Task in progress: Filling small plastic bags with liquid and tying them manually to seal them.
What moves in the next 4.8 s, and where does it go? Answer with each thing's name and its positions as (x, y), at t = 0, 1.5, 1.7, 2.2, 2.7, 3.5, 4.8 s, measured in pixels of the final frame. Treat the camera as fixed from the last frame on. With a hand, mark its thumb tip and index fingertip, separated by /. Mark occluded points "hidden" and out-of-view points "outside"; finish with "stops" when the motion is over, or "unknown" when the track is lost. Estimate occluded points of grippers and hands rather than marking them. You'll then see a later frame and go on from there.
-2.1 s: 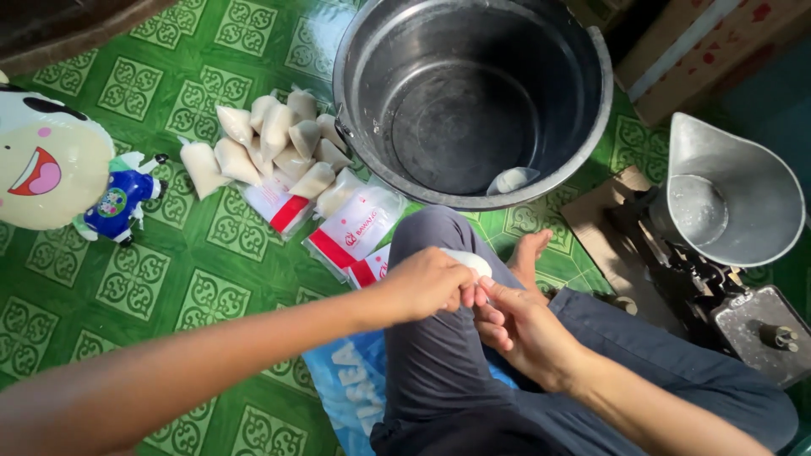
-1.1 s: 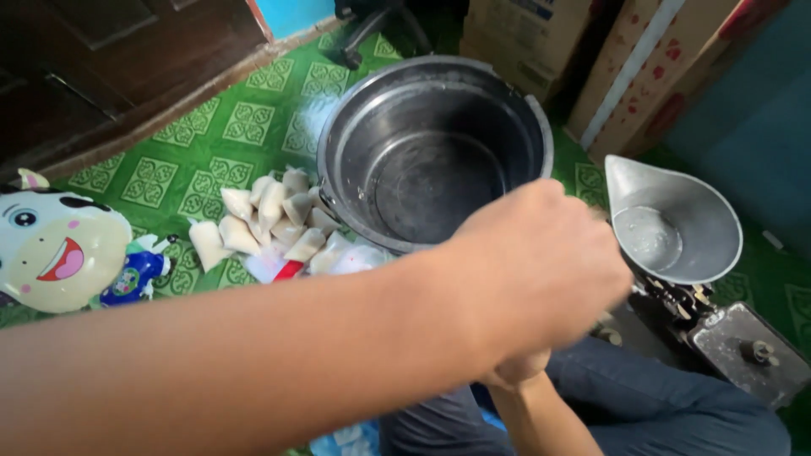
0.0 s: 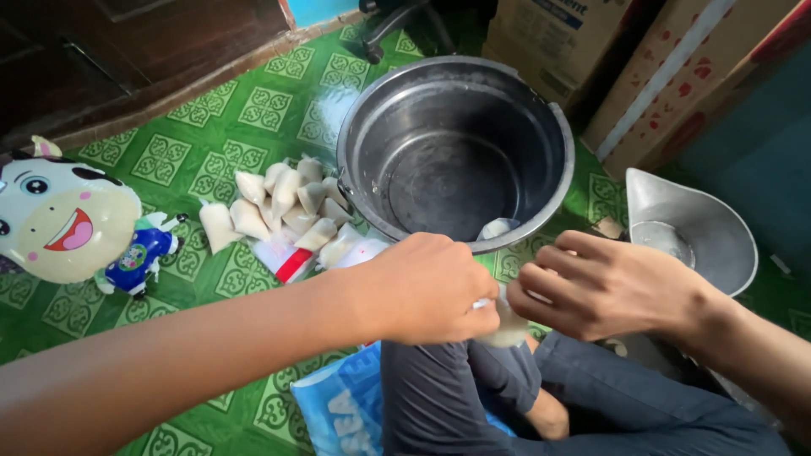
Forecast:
small plastic bag with white filling: (504, 322) (577, 274) (556, 346) (439, 276) (437, 272) (429, 272) (423, 271)
left hand: (482, 311)/(462, 308) (520, 296)/(499, 284) (492, 316)/(464, 310) (429, 270)/(409, 282) (419, 253)/(428, 282) (423, 265)/(429, 266) (432, 270)/(425, 233)
right hand: (534, 276)/(524, 279) (489, 273)/(468, 268) (486, 283)/(487, 276) (453, 266)/(472, 273) (460, 250)/(471, 276) (441, 270)/(437, 263) (427, 278)/(426, 265)

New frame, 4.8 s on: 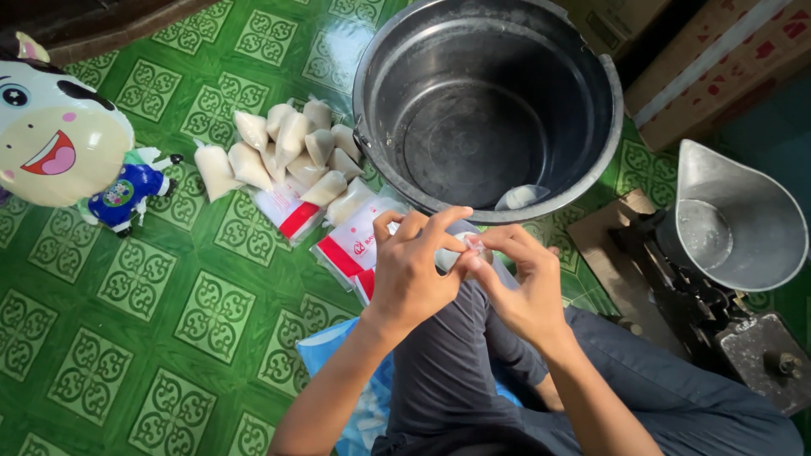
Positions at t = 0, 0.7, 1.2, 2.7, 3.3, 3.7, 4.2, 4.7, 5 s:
left hand: (473, 250)/(474, 212) (471, 245)/(454, 220) (475, 251)/(457, 244) (456, 242)/(452, 249) (471, 255)/(462, 234) (472, 255)/(453, 252) (455, 244)/(442, 248) (454, 242)/(435, 252) (463, 245)/(443, 254)
right hand: (467, 259)/(467, 244) (482, 231)/(475, 248) (478, 250)/(481, 258) (487, 244)/(484, 255) (486, 253)/(497, 258) (475, 262)/(489, 259) (482, 257)/(486, 264) (457, 270)/(472, 257) (471, 263)/(473, 260)

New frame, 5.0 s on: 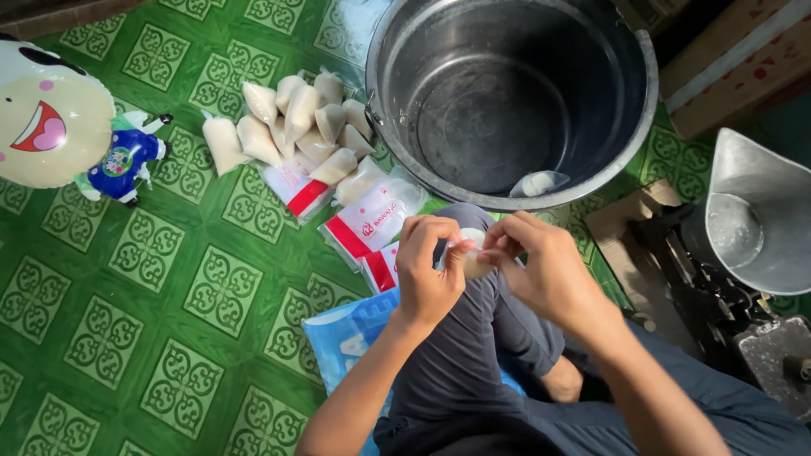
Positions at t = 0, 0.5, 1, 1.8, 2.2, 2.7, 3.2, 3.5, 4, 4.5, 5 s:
left hand: (480, 237)/(457, 244) (464, 244)/(453, 263) (478, 235)/(460, 247) (492, 241)/(481, 233) (490, 232)/(482, 217) (477, 238)/(458, 183) (485, 252)/(461, 194) (477, 253)/(465, 207) (484, 254)/(474, 241) (483, 239)/(471, 246) (470, 220)/(460, 236)
right hand: (486, 254)/(488, 251) (496, 241)/(498, 245) (494, 234)/(508, 237) (481, 236)/(488, 213) (493, 233)/(480, 230) (491, 237)/(488, 237) (507, 224)/(487, 247) (491, 244)/(490, 244) (489, 250)/(495, 257) (491, 243)/(498, 246) (494, 255)/(496, 257)

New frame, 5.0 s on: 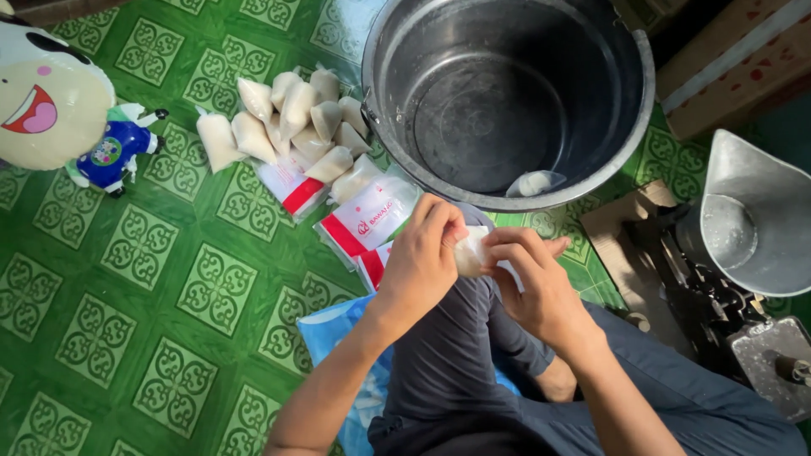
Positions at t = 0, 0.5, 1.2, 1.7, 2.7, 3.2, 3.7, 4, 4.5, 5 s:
small plastic bag with white filling: (471, 252) (465, 251) (465, 238) (419, 226) (328, 142) (327, 155) stops
small plastic bag with white filling: (533, 184) (533, 184) (533, 184) (533, 184) (533, 184) (533, 184) (535, 187) (536, 208) (527, 172) (569, 213)
left hand: (465, 222)/(454, 239) (487, 239)/(458, 243) (475, 268)/(443, 201) (412, 235)/(410, 215) (357, 177)/(327, 152) (350, 155)/(340, 136) (532, 162)/(539, 161) (517, 185)/(526, 182) (537, 147)/(539, 148) (596, 157)/(605, 155)
right hand: (489, 258)/(490, 259) (473, 256)/(483, 258) (482, 243)/(492, 249) (568, 239)/(559, 240) (580, 254)/(575, 257) (580, 264)/(574, 264) (576, 267)/(570, 267) (578, 263)/(572, 265) (587, 232)/(584, 233) (544, 241)/(561, 173)

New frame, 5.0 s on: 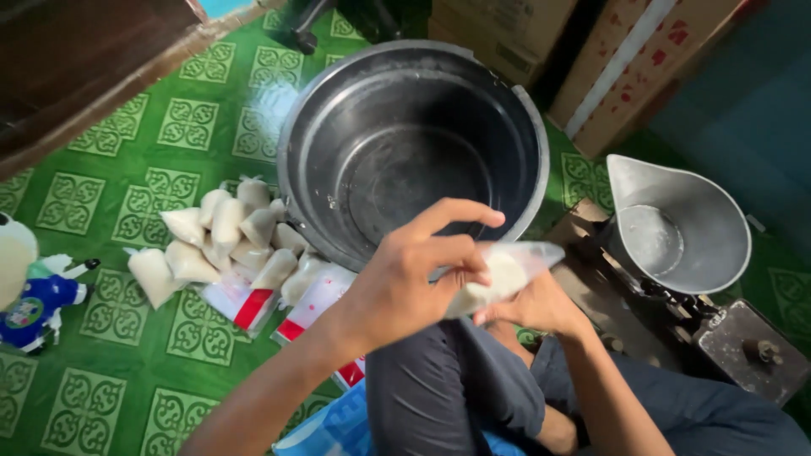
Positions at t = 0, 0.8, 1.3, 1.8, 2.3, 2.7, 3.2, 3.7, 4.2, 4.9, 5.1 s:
small plastic bag with white filling: (502, 275) (478, 325) (475, 347) (477, 358) (485, 389) (500, 425) (490, 338) (467, 310) (460, 358) (454, 355) (461, 357)
left hand: (472, 272)/(475, 275) (512, 404)/(495, 350) (509, 413)/(500, 366) (514, 415)/(496, 383) (520, 455)/(505, 413) outside/(509, 450) (505, 410)/(489, 372) (501, 388)/(453, 323) outside/(491, 401) (493, 436)/(466, 358) (482, 436)/(430, 380)
right hand: (475, 327)/(472, 259) (501, 432)/(496, 342) (527, 367)/(534, 356) (488, 385)/(490, 344) (471, 375)/(521, 380) (497, 421)/(559, 410) (604, 369)/(513, 304) (484, 333)/(472, 295) (465, 360)/(452, 337) (480, 393)/(474, 385) (483, 384)/(491, 371)

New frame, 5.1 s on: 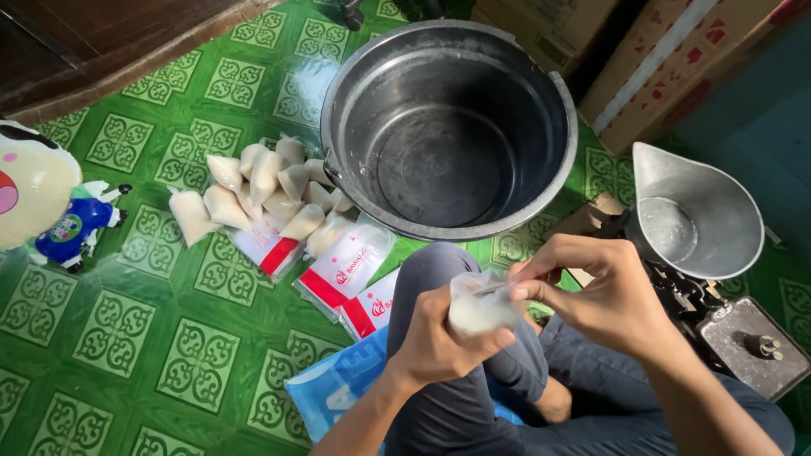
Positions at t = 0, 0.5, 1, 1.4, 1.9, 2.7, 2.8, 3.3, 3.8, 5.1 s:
small plastic bag with white filling: (482, 307) (480, 321) (488, 352) (487, 335) (451, 276) (431, 263) (427, 263) (440, 275) (446, 272) (452, 282)
left hand: (509, 338)/(469, 283) (512, 338)/(496, 319) (510, 366)/(498, 343) (503, 356)/(479, 334) (439, 261)/(444, 258) (420, 251)/(423, 248) (414, 248)/(421, 233) (429, 266)/(428, 254) (424, 262)/(423, 253) (417, 260)/(418, 271)
right hand: (515, 294)/(524, 285) (466, 295)/(512, 293) (487, 307)/(511, 272) (493, 305)/(525, 294) (442, 246)/(482, 255) (461, 247)/(462, 248) (460, 252)/(456, 251) (458, 255)/(452, 254) (466, 261)/(470, 252) (474, 264)/(490, 278)

